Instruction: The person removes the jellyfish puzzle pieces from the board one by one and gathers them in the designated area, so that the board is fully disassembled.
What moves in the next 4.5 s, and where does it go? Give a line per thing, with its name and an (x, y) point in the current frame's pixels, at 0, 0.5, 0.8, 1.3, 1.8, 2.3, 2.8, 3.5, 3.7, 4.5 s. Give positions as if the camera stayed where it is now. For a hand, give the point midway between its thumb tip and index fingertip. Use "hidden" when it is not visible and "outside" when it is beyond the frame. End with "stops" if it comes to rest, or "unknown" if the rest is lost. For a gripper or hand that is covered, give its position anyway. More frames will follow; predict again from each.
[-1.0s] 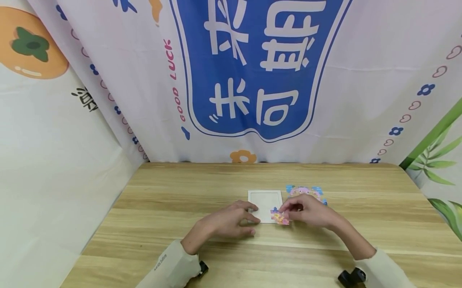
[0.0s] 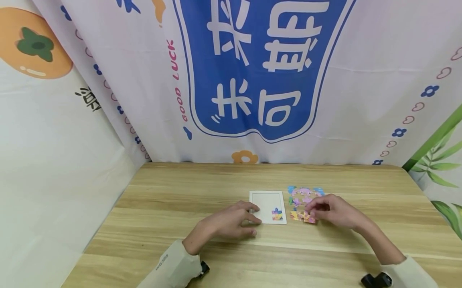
right hand: (301, 213) (305, 212) (304, 213) (303, 216) (302, 214) (292, 210) (283, 210) (274, 211) (272, 214) (272, 215)

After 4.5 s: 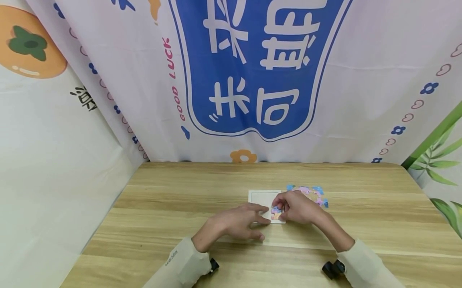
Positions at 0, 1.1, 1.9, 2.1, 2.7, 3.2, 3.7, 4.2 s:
blue, purple and yellow puzzle piece: (276, 213) (284, 212) (300, 213) (305, 213) (317, 211) (325, 213) stops
right hand: (271, 214) (278, 208) (294, 209) (299, 208) (310, 207) (318, 208) (318, 212) (319, 215)

